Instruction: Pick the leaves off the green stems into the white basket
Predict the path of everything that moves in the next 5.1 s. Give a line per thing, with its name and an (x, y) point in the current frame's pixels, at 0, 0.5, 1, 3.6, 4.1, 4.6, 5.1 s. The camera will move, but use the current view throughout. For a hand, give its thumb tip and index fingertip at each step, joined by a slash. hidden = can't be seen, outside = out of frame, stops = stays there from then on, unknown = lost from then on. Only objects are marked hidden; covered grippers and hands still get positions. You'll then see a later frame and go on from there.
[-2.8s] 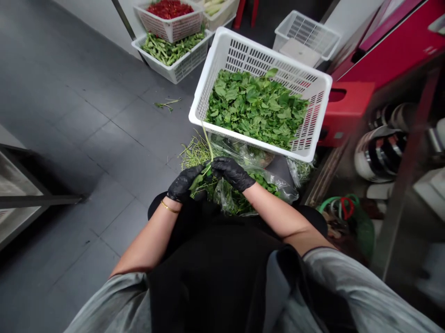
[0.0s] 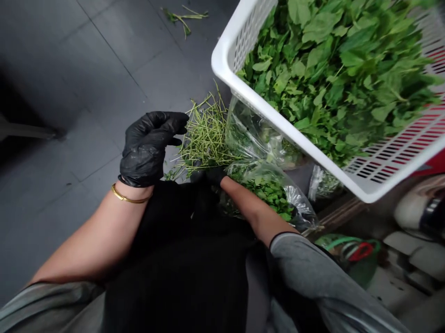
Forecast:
left hand: (180, 124)/(184, 118) (221, 170)/(222, 169) (256, 315)/(245, 284) unknown

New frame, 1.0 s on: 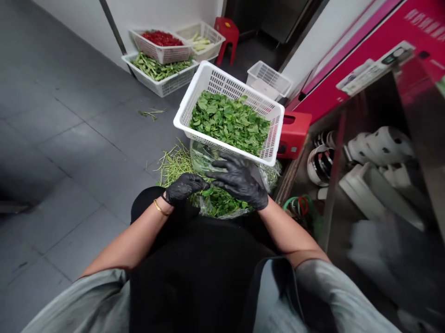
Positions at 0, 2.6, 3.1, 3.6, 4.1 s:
right hand: (217, 182)/(210, 176) (248, 112)/(256, 102) (228, 134)/(222, 137) (230, 195)/(228, 191) (236, 200)/(232, 198)

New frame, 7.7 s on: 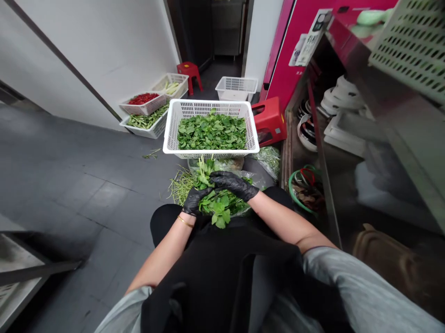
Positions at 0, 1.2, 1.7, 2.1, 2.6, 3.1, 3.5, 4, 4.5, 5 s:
bunch of leafy green stems: (211, 192) (203, 188) (203, 178) (200, 172) (194, 175) (194, 180) (197, 182) (199, 183) (200, 185) (193, 181)
left hand: (214, 189)/(211, 183) (202, 180)/(198, 187) (199, 172)/(197, 179) unknown
right hand: (210, 180)/(209, 179) (221, 153)/(226, 157) (217, 151)/(222, 155) (209, 170)/(209, 169) (204, 146)/(205, 137) (209, 149)/(213, 152) (202, 165)/(208, 168) (208, 141)/(213, 140) (206, 168)/(207, 170) (208, 167)/(215, 169)

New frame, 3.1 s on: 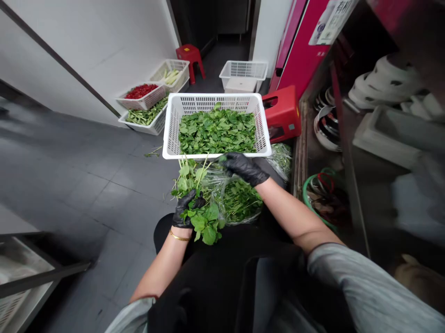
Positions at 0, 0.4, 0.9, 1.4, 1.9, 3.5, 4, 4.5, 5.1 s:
bunch of leafy green stems: (197, 199) (201, 201) (203, 200) (205, 200) (196, 199) (169, 190) (158, 191) (170, 203) (179, 201)
left hand: (197, 191)/(192, 201) (202, 195)/(199, 195) unknown
right hand: (215, 161)/(220, 162) (207, 182)/(214, 182) (213, 149)/(218, 145) (212, 180)/(212, 182) (214, 185)/(222, 184) (215, 146)/(220, 149) (186, 171)/(189, 174) (173, 167)/(181, 170) (215, 133)/(219, 136)

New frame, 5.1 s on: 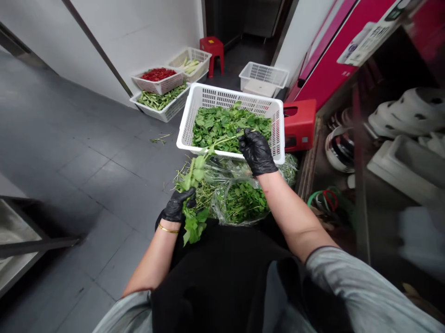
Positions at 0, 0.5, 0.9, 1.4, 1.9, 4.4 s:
bunch of leafy green stems: (193, 192) (192, 188) (192, 188) (180, 191) (195, 190) (194, 196)
left hand: (196, 190)/(194, 190) (191, 179)/(190, 176) unknown
right hand: (243, 130)/(245, 135) (222, 153)/(226, 155) (199, 172)/(197, 169) (194, 196)/(195, 192) (203, 174)/(203, 176) (204, 174)/(209, 173)

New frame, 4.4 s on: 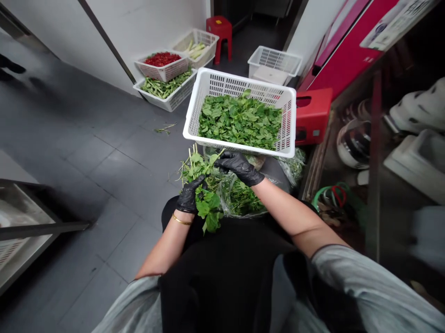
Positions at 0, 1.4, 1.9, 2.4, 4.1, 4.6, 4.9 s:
bunch of leafy green stems: (202, 186) (197, 177) (201, 179) (192, 179) (198, 181) (190, 176) (203, 178)
left hand: (206, 176)/(202, 184) (200, 174)/(197, 170) (203, 171)/(198, 170) (194, 171)/(189, 170) (198, 175)/(195, 175) (188, 169)/(185, 171) unknown
right hand: (212, 164)/(216, 164) (255, 117)/(257, 116) (207, 168)/(208, 170) (216, 158)/(216, 163) (204, 185)/(201, 179) (253, 116)/(250, 120) (210, 164)/(204, 160)

